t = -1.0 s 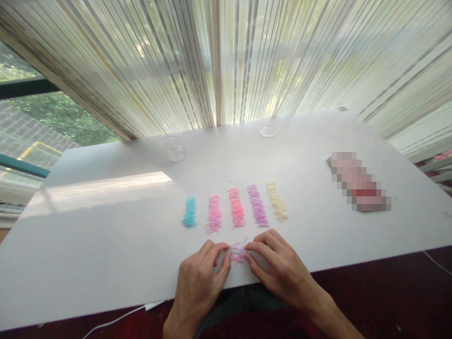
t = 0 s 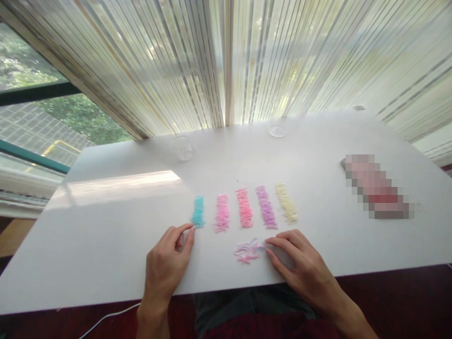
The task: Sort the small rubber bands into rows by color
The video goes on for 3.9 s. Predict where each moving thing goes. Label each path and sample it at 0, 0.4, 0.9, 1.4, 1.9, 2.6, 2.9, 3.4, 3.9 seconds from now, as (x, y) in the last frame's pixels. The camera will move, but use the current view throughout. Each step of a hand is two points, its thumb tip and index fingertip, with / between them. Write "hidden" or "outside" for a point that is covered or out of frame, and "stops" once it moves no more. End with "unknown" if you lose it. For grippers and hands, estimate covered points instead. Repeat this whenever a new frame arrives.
teal rubber band: hidden hidden hidden hidden hidden hidden (244, 250) (196, 228) (199, 230)
left hand: (191, 232)/(191, 228) (235, 252)/(237, 246) (238, 248)/(239, 250) (232, 251)/(235, 252) (236, 254)/(240, 256) (247, 257)/(248, 250) (236, 253)/(239, 253) (192, 227)/(190, 225) (244, 255)/(247, 254)
right hand: (272, 249)/(265, 244) (270, 249)/(263, 247) (272, 247)/(267, 251) (272, 247)/(268, 251) (266, 251)/(260, 246) (256, 252)/(252, 253) (260, 249)/(255, 252) (266, 246)/(260, 249) (260, 250)/(255, 251)

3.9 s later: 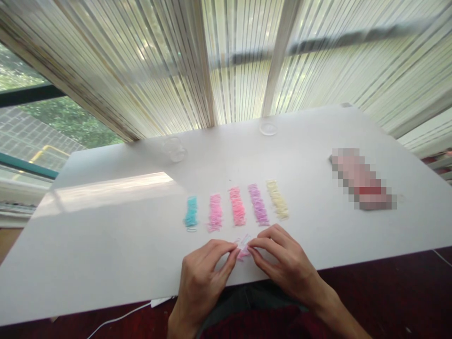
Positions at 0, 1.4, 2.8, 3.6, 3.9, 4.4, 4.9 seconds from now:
pink rubber band: (239, 246) (211, 227) (209, 228) (213, 230) hidden hidden hidden
purple rubber band: hidden hidden hidden hidden hidden (246, 238) (264, 225)
left hand: (237, 253)/(240, 252) (209, 232)/(210, 225) (198, 231)/(201, 229) (229, 243)/(230, 241) (230, 244)/(233, 244) (238, 239)/(242, 240) (253, 227)/(256, 227)
right hand: (253, 247)/(248, 249) (260, 244)/(253, 245) (263, 245)/(257, 245) (256, 238)/(249, 240) (254, 234)/(250, 241) (256, 238)/(253, 245) (277, 235)/(271, 235)

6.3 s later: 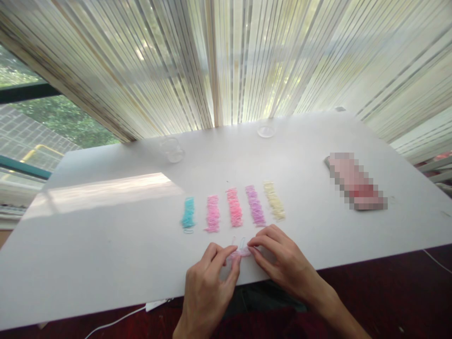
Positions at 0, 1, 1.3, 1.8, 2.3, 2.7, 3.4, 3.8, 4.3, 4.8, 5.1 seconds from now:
pink rubber band: (238, 250) (228, 241) (232, 236) (212, 230) (212, 231) hidden hidden hidden hidden hidden hidden
purple rubber band: hidden hidden hidden hidden (260, 226) (260, 229) (261, 237) (258, 239) (262, 220) (260, 226) hidden
left hand: (236, 256)/(238, 250) (219, 246)/(222, 242) (225, 240)/(229, 236) (206, 234)/(209, 231) (253, 225)/(254, 226) (258, 237)/(258, 227) (253, 241)/(258, 241) (251, 244)/(254, 238) (219, 257)/(220, 249) (222, 254)/(225, 255) (220, 254)/(225, 254)
right hand: (252, 248)/(248, 249) (247, 250)/(242, 243) (250, 243)/(246, 244) (256, 242)/(251, 242) (278, 244)/(272, 243) (280, 237)/(273, 235) (269, 241)/(264, 238) (267, 241)/(262, 238) (270, 223)/(263, 219) (257, 250)/(250, 249) (255, 250)/(247, 247)

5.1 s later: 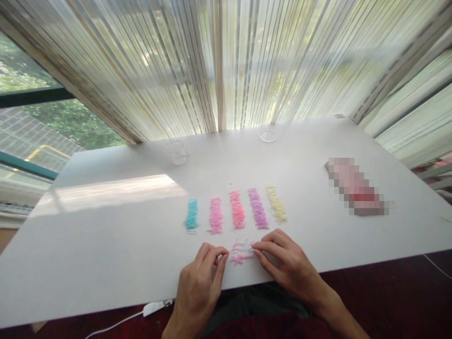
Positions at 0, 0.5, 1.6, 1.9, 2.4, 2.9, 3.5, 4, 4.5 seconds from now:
coral rubber band: (232, 252) (236, 229) (242, 229) (242, 229) hidden hidden hidden hidden hidden
coral rubber band: hidden hidden (237, 255) (242, 252) (239, 222) (242, 228) hidden hidden hidden
teal rubber band: hidden hidden hidden hidden hidden hidden (259, 254) (262, 249) (193, 232)
left hand: (224, 254)/(228, 255) (227, 232)/(231, 232) (228, 260)/(230, 261) (228, 260)/(231, 260) (229, 259)/(231, 262) (232, 240)/(233, 242) (231, 250)/(231, 246) (233, 248)/(234, 248) (193, 261)/(194, 258)
right hand: (258, 250)/(250, 248) (261, 248)/(252, 247) (243, 258)/(241, 262) (249, 252)/(244, 255) (247, 222)/(243, 224) (262, 247)/(256, 245) (267, 256)/(262, 257) (270, 248)/(265, 253) (204, 231)/(201, 236)

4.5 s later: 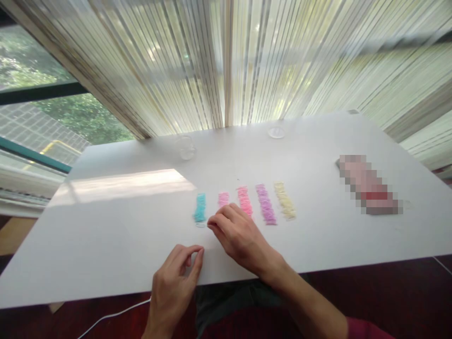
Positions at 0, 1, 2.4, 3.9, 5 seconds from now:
pink rubber band: hidden (241, 240) (228, 232) (224, 225) hidden
coral rubber band: hidden hidden hidden (247, 239) (252, 225)
left hand: (202, 253)/(203, 250) (232, 243)/(236, 241) (224, 233)/(223, 236) (243, 238)/(244, 242) (250, 228)/(252, 227)
right hand: (213, 224)/(210, 229) (251, 239)/(246, 241) (270, 248)/(263, 246) (267, 243)/(259, 241) (273, 240)/(265, 239)

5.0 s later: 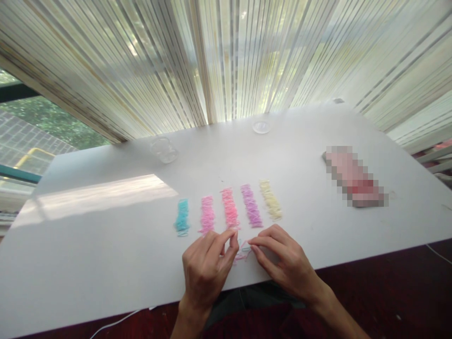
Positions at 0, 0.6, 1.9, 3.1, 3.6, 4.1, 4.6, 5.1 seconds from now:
purple rubber band: (247, 243) (275, 232) (262, 224) (260, 222) (259, 223) (255, 223) stops
left hand: (233, 235)/(235, 233) (237, 240)/(238, 232) (223, 259)/(228, 255) (223, 259)/(227, 256) (223, 258)/(227, 255) (223, 258)/(227, 255) (223, 260)/(227, 255) (222, 264)/(225, 257)
right hand: (256, 245)/(248, 245) (282, 235)/(275, 234) (270, 227)/(263, 226) (267, 223)/(263, 223) (265, 222)/(263, 224) (259, 222)/(255, 224) (255, 232)/(250, 233) (253, 249)/(248, 249)

